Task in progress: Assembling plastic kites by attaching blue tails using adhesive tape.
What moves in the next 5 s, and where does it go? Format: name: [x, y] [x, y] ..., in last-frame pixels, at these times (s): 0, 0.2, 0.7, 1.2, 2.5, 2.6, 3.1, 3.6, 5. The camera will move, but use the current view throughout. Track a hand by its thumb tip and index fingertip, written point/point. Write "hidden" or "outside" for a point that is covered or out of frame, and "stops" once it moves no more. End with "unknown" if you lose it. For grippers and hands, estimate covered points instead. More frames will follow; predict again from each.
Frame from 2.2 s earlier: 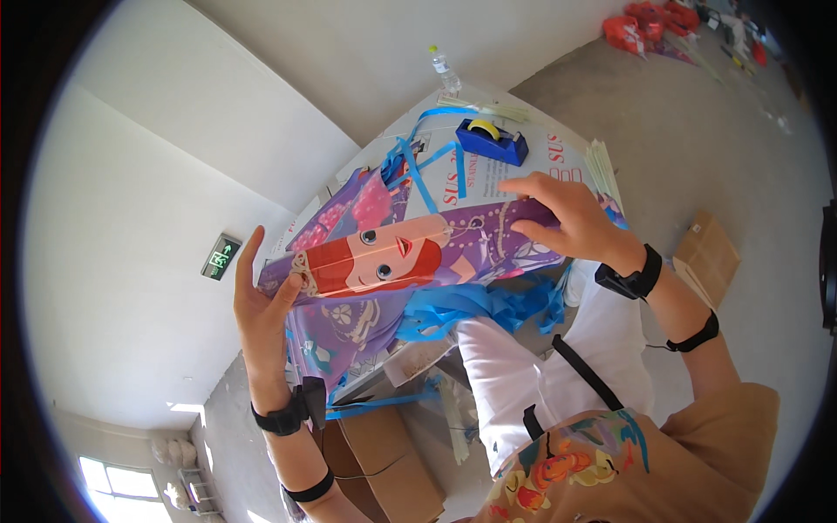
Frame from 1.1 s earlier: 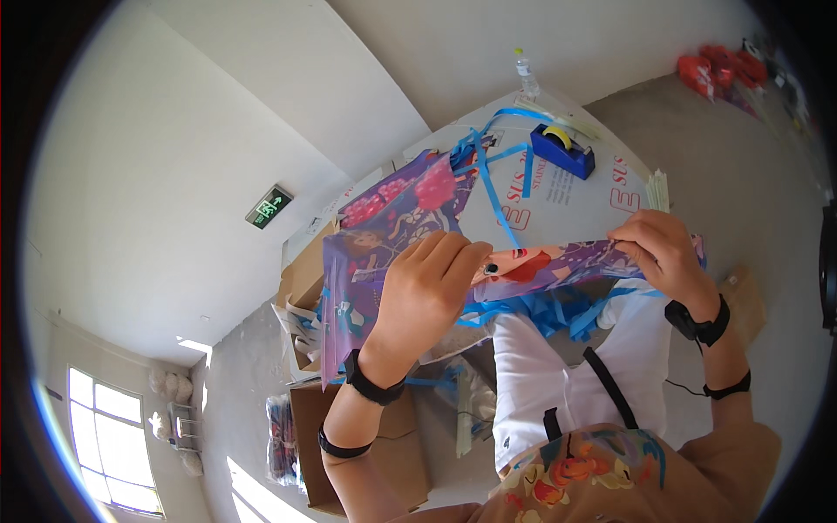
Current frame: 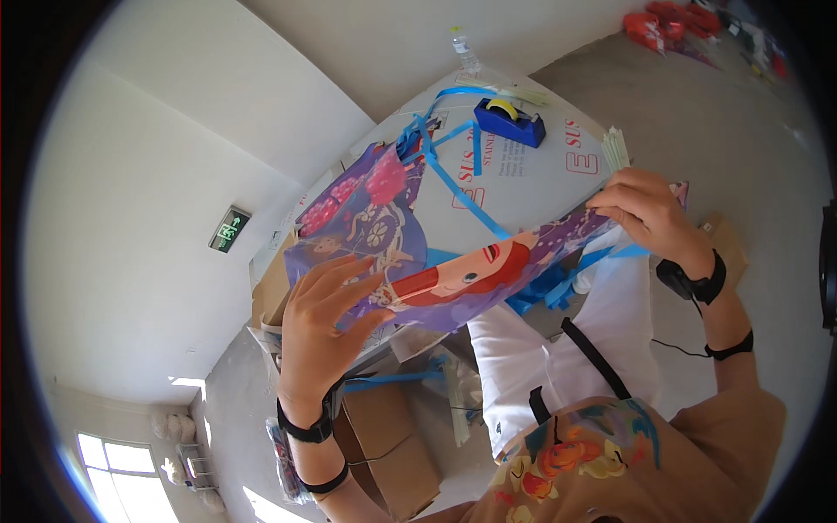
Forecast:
purple princess kite with blue tail: [504, 264] [501, 253] [490, 169] [476, 153] [449, 138] [443, 174] [485, 225] [416, 145] [483, 208]
left hand: [375, 299]/[378, 274] [441, 275]/[438, 249] [352, 147]/[353, 145] [348, 74]/[344, 79] [290, 220]/[279, 209] [375, 278]/[368, 269] [451, 301]/[447, 293] [368, 191]/[362, 183] [456, 295]/[452, 278]
right hand: [598, 212]/[597, 206] [576, 221]/[573, 210] [615, 124]/[614, 124] [625, 166]/[618, 165] [700, 133]/[702, 105] [670, 167]/[674, 136] [523, 225]/[521, 230] [532, 104]/[522, 99] [495, 262]/[486, 259]

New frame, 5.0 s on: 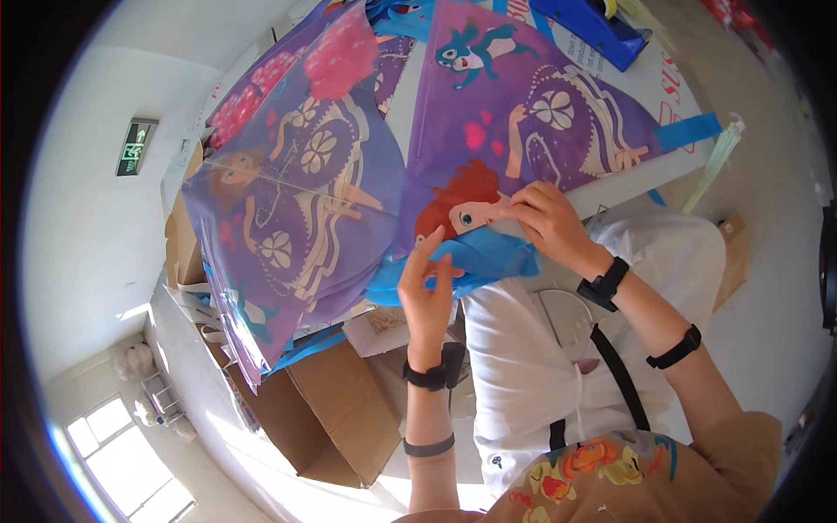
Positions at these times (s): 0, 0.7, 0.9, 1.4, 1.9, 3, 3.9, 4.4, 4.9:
purple princess kite with blue tail: [517, 124] [525, 114] [522, 115] [523, 111] [527, 109] [545, 108] [538, 105] [532, 109] [529, 111]
left hand: [448, 264]/[443, 235] [506, 207]/[499, 194] [525, 193]/[511, 187] [514, 197]/[499, 192] [521, 191]/[505, 199] [544, 185]/[517, 197] [478, 164]/[489, 146] [492, 176]/[489, 197] [483, 179]/[469, 172]
right hand: [520, 219]/[508, 213] [517, 215]/[506, 206] [611, 169]/[620, 149] [672, 130]/[676, 130] [665, 132]/[663, 138] unknown

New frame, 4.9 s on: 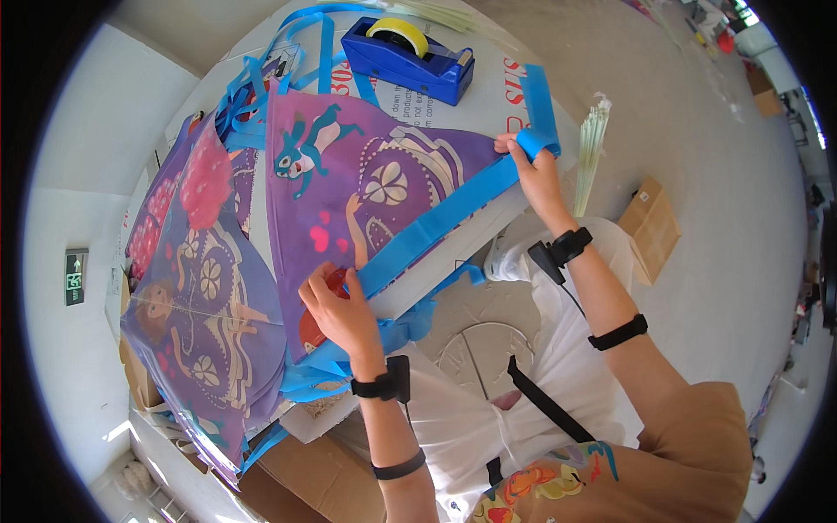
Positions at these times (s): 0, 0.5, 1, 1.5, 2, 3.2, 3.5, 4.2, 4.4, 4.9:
left hand: [344, 271]/[330, 268] [474, 247]/[435, 212] [480, 245]/[443, 213] [405, 270]/[387, 250] [386, 283]/[376, 268] [374, 297]/[373, 276] [375, 291]/[374, 265] [387, 295]/[377, 258] [389, 292]/[367, 259] [387, 283]/[356, 237]
right hand: [509, 139]/[498, 140] [537, 117]/[519, 115] [455, 205]/[427, 195] [477, 193]/[437, 184] [473, 222]/[441, 184] [478, 220]/[457, 192] [482, 214]/[460, 194] [490, 195]/[475, 193] [492, 206]/[477, 198] [449, 256]/[428, 206]

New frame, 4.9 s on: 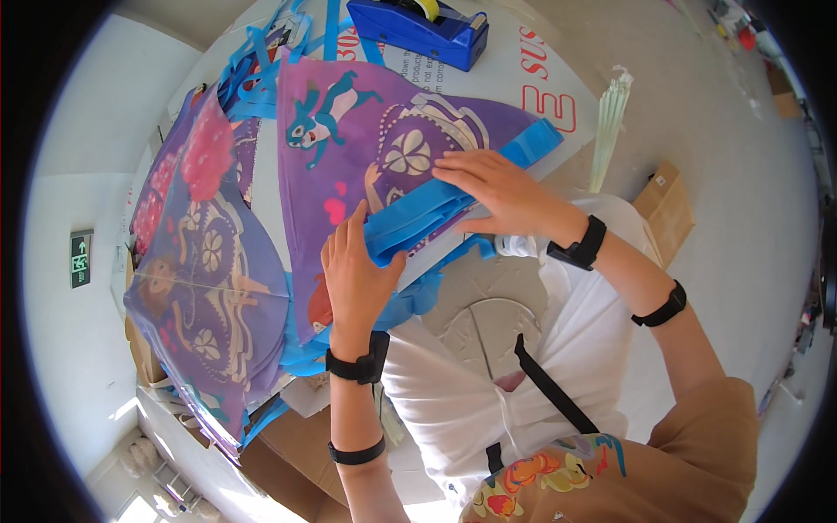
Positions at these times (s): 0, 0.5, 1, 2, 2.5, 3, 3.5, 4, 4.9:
left hand: [393, 254]/[362, 205] [370, 257]/[356, 260] [357, 269]/[353, 273] [356, 266]/[353, 272] [349, 269]/[339, 269] [377, 271]/[361, 225] [401, 262]/[376, 221] [426, 256]/[403, 223] [430, 261]/[390, 222]
right hand: [459, 228]/[438, 174] [407, 242]/[384, 196] [441, 152]/[423, 137] [578, 115]/[560, 84] [551, 125]/[527, 102] [541, 127]/[515, 104] [583, 97]/[557, 69] [617, 29]/outside [434, 222]/[437, 181]

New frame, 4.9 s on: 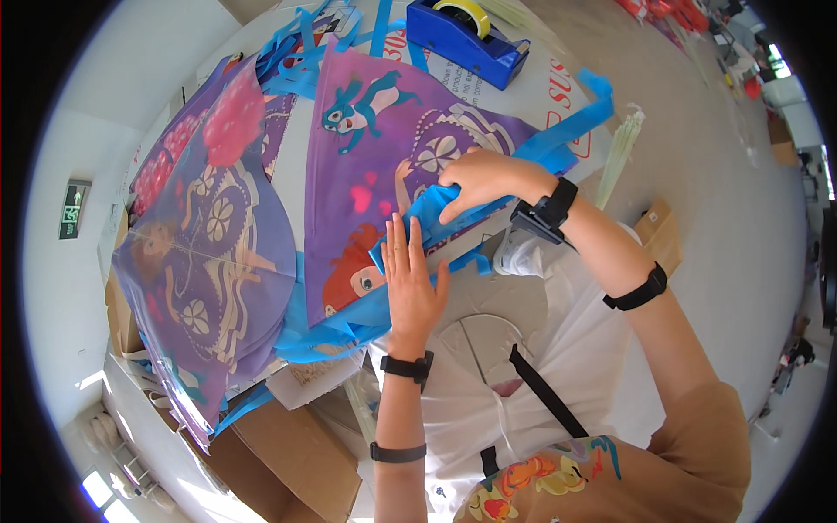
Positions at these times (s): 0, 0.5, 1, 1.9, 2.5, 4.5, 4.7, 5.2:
left hand: [443, 260]/[412, 217] [444, 261]/[417, 218] [445, 261]/[416, 217] [444, 261]/[420, 218] [450, 265]/[437, 227] stops
right hand: [451, 225]/[456, 187] [472, 198]/[476, 187] [492, 193]/[490, 183] [493, 198]/[509, 191] [533, 165]/[529, 150] [580, 94]/[565, 82] [592, 83]/[579, 72] [526, 172]/[500, 156]

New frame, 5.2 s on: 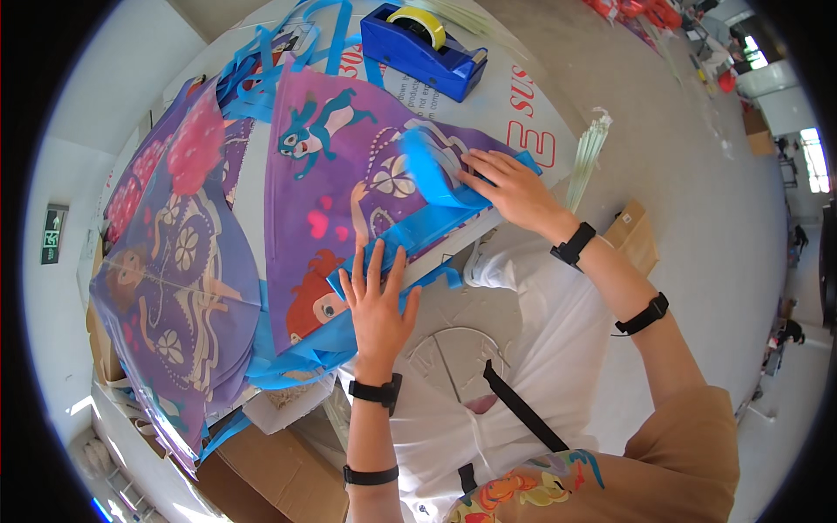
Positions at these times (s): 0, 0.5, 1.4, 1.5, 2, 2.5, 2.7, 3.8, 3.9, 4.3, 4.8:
left hand: [413, 288]/[402, 250] [399, 283]/[384, 253] [371, 280]/[374, 255] [370, 283]/[372, 259] [347, 244]/[339, 248] [348, 234]/[333, 246] [347, 233]/[334, 244] [375, 266]/[367, 234] [374, 266]/[370, 235] [372, 265]/[367, 234] [348, 264]/[347, 230]
right hand: [488, 185]/[460, 170] [501, 179]/[471, 160] [507, 194]/[483, 187] [508, 192]/[490, 189] [500, 171]/[489, 171] [491, 168]/[487, 163] [492, 168]/[489, 164] [490, 168]/[494, 159] [489, 168]/[495, 156] [509, 167]/[500, 156] [594, 171]/[597, 164]

